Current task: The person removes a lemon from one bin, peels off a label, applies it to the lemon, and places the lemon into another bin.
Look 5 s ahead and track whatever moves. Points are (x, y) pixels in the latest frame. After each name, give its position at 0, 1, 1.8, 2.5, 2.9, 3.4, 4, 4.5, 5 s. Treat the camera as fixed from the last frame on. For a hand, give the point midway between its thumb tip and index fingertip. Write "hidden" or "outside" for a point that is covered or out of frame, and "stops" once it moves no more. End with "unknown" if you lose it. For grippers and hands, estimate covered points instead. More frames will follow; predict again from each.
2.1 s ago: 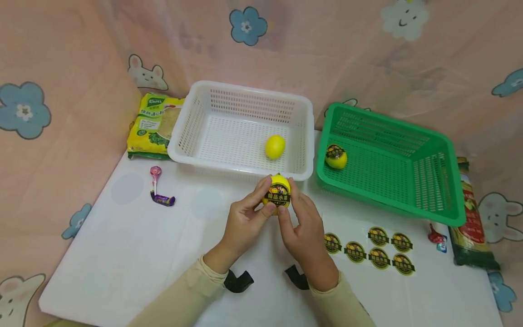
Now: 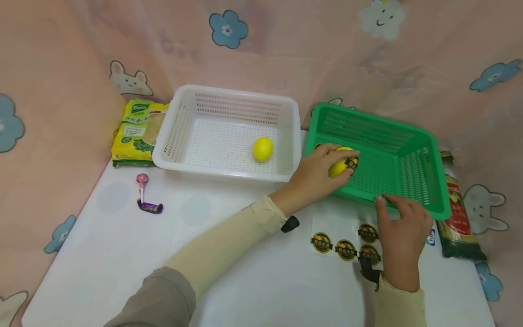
yellow lemon: (342, 163) (338, 173) (332, 174) stops
yellow lemon: (263, 149) (263, 149) (263, 149) (261, 150) (262, 148) (266, 135) (244, 206) stops
left hand: (360, 164) (351, 171) (284, 128) (278, 147) (277, 146) (282, 132) (261, 203) (259, 208) (261, 203)
right hand: (386, 198) (388, 197) (296, 164) (276, 176) (276, 175) (277, 175) (277, 175) (277, 175) (325, 172)

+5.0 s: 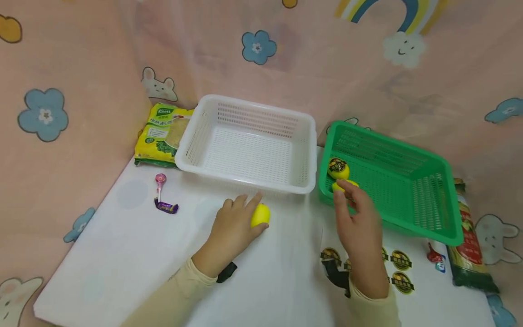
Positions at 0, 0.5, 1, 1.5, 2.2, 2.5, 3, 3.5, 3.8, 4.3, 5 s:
yellow lemon: (260, 216) (259, 217) (259, 217) (259, 217) (259, 217) (259, 217) (259, 217) (249, 214) (256, 212) (272, 216) (276, 218)
round black and gold sticker: (330, 257) (330, 257) (330, 257) (330, 263) (342, 251) (343, 251) (336, 246) (297, 224) (288, 221) (275, 219) (279, 221)
left hand: (275, 212) (337, 295) (334, 299) (333, 298) (333, 296) (333, 297) (289, 221) (265, 211) (268, 207) (275, 203) (279, 207)
right hand: (342, 186) (353, 253) (345, 258) (342, 261) (358, 252) (359, 250) (351, 244) (312, 224) (304, 220) (292, 218) (295, 218)

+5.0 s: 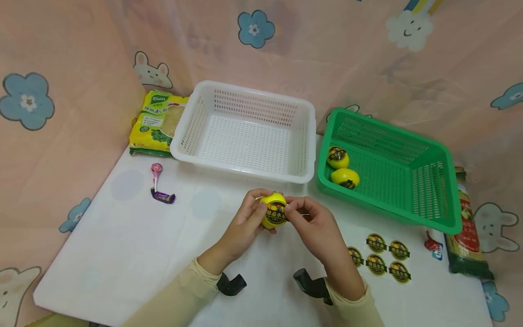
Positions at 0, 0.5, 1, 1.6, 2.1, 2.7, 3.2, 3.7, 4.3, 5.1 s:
yellow lemon: (274, 210) (266, 200) (277, 201) (276, 204) (278, 207) (278, 203) (272, 200) (270, 196) (272, 197) (282, 199)
round black and gold sticker: (276, 213) (269, 200) (274, 204) (279, 205) (280, 207) (277, 207) (274, 198) (273, 193) (275, 193) (285, 196)
left hand: (277, 198) (268, 187) (274, 187) (273, 187) (276, 189) (275, 187) (273, 188) (277, 189) (280, 192) (289, 193)
right hand: (292, 209) (290, 195) (278, 196) (286, 195) (279, 199) (278, 201) (283, 194) (286, 191) (286, 192) (288, 198)

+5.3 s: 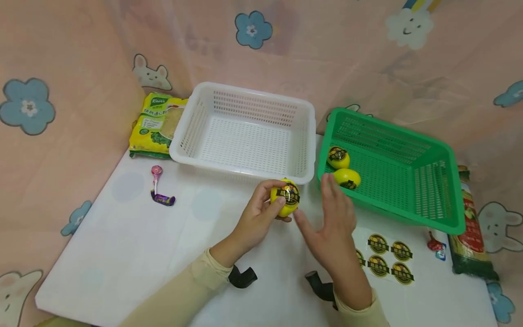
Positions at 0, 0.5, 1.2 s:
yellow lemon: (285, 198) (325, 170) (384, 187)
round black and gold sticker: (289, 194) (332, 168) hidden
left hand: (292, 192) (341, 167) (399, 173)
right hand: (318, 193) (396, 206) (399, 210)

